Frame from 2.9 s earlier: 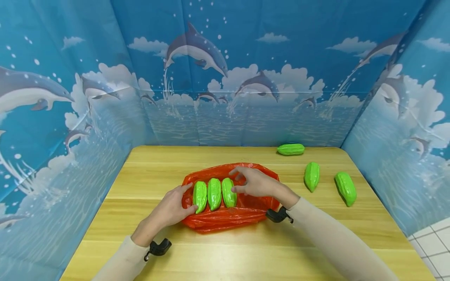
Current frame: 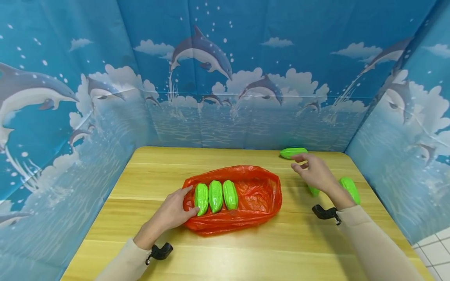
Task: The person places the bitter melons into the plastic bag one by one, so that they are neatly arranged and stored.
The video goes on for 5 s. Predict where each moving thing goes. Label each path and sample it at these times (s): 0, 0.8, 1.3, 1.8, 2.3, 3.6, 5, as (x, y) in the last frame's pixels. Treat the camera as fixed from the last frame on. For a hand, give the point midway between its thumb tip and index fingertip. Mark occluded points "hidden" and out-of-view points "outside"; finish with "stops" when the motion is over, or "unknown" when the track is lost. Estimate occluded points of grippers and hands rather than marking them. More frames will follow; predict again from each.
green bitter melon: (314, 186) (314, 186) (314, 181) (312, 182) (308, 182) (302, 183) (300, 181)
right hand: (298, 162) (317, 165) (320, 169) (318, 170) (317, 171) (309, 172) (304, 169)

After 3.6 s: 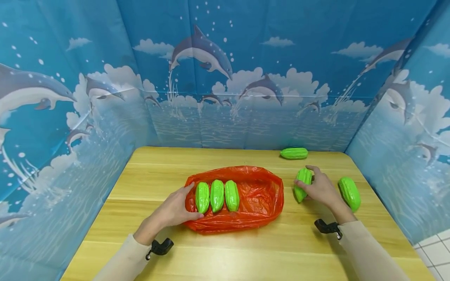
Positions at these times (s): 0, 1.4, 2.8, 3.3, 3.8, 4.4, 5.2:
green bitter melon: (303, 184) (300, 181) (289, 180) (284, 181) (278, 182) (272, 183) (261, 186)
right hand: (309, 173) (304, 169) (293, 168) (286, 169) (280, 170) (274, 172) (263, 175)

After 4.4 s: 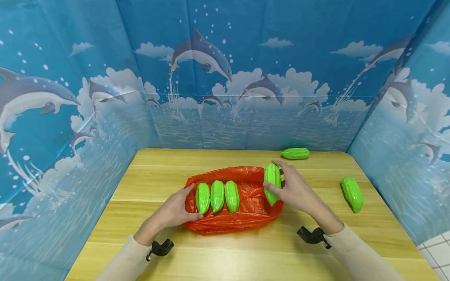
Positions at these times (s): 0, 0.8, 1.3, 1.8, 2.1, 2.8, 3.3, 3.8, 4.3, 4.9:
green bitter melon: (272, 183) (262, 187) (254, 189) (251, 190) (251, 194) stops
right hand: (274, 172) (263, 176) (256, 179) (253, 179) (254, 179) (256, 180) (263, 172) (272, 165) (285, 156) (298, 152)

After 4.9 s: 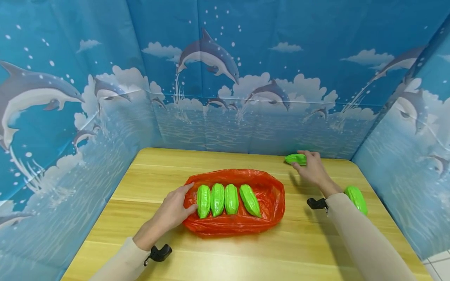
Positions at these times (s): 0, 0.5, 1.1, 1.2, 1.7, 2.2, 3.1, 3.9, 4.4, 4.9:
green bitter melon: (297, 159) (299, 161) (302, 169) (303, 170) (301, 177) (302, 183) (304, 185) (299, 185) (295, 184) (292, 183)
right hand: (302, 157) (301, 158) (304, 166) (305, 167) (306, 169) (305, 176) (305, 177) (301, 176) (297, 175) (294, 175)

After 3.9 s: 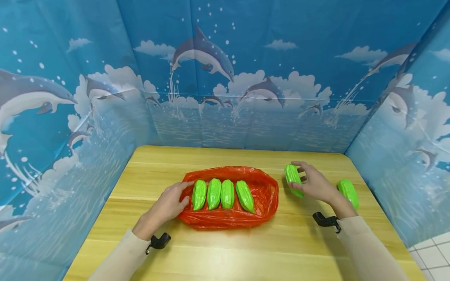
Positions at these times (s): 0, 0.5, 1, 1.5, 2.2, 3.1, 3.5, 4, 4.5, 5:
green bitter melon: (294, 181) (290, 180) (287, 180) (283, 179) (277, 180) (266, 182) (259, 186) (251, 187) (240, 188) (229, 189)
right hand: (296, 172) (292, 171) (289, 172) (284, 171) (277, 173) (267, 176) (260, 178) (252, 180) (241, 181) (232, 182)

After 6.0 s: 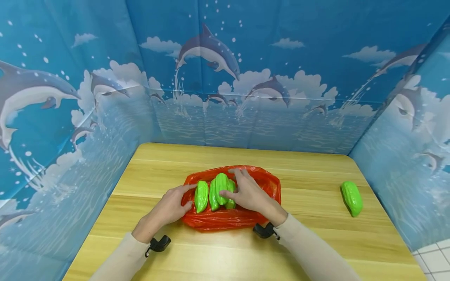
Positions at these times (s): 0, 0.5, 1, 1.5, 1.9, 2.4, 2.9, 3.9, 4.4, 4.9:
right hand: (231, 182) (242, 182) (261, 180) (277, 174) (293, 173) (314, 176) (333, 179) (357, 184) (364, 190) (365, 190)

